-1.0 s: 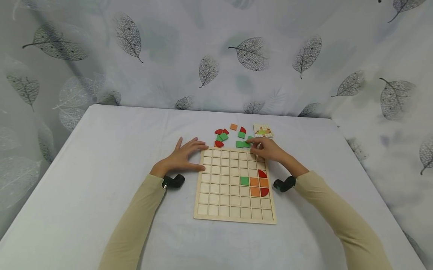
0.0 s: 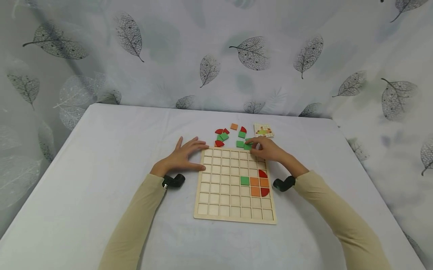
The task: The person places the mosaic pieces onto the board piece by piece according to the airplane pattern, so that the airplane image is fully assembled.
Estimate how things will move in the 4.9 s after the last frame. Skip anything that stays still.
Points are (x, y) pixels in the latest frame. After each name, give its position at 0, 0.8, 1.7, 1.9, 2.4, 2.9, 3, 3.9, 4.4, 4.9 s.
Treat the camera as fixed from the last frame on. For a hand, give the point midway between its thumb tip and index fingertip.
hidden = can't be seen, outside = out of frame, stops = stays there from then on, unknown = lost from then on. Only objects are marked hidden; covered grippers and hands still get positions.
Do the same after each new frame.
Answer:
green square tile: (248, 146) (249, 147) (249, 158) (248, 163) (247, 171) (246, 181) (246, 184) (246, 190) stops
right hand: (250, 147) (252, 144) (253, 155) (253, 159) (251, 167) (250, 179) (250, 181) (249, 188) (248, 185) (248, 176)

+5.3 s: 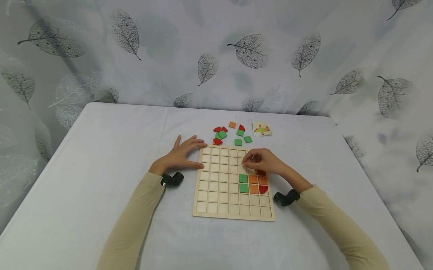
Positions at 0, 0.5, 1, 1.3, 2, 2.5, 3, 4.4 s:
green square tile: (248, 140) (248, 140) (248, 140) (248, 139) (247, 141) (248, 143) (247, 145) (241, 162)
right hand: (246, 164) (249, 152) (252, 145) (253, 142) (251, 143) (251, 144) (250, 145) (244, 163)

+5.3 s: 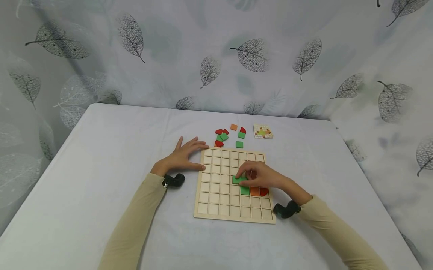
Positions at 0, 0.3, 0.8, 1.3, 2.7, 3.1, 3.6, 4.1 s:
right hand: (240, 182) (238, 182) (237, 181) (238, 177) (244, 152) (243, 146) stops

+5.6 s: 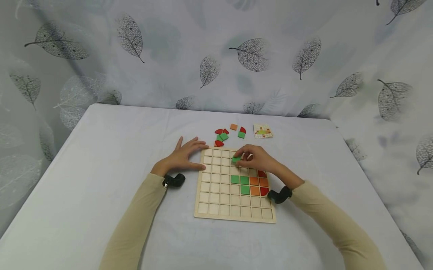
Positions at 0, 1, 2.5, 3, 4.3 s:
green square tile: (236, 160) (236, 177) (235, 189) stops
right hand: (238, 161) (236, 178) (236, 185) (235, 174) (237, 141)

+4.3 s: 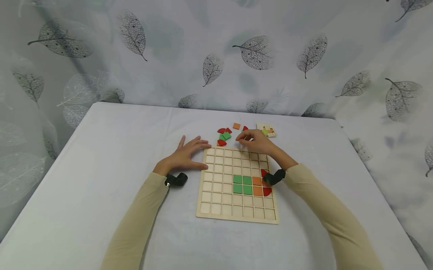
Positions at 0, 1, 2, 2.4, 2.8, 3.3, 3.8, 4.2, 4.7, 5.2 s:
orange square tile: (237, 126) (237, 126) (236, 126) (236, 126) (236, 128) (239, 131) (241, 138) (241, 143) (240, 152) (240, 161)
right hand: (240, 141) (242, 127) (240, 128) (240, 128) (240, 129) (242, 132) (243, 138) (245, 143) (243, 152) (243, 161)

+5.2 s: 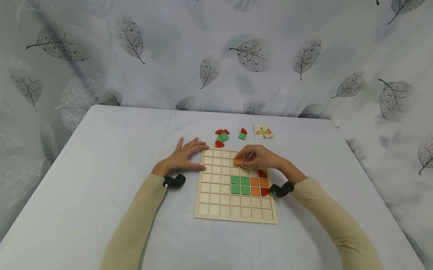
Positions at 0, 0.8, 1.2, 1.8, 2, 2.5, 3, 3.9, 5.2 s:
orange square tile: (237, 162) (236, 171) stops
right hand: (241, 162) (239, 171) (238, 171) (235, 162) (235, 159) (229, 149) (224, 143) (217, 145) (223, 146)

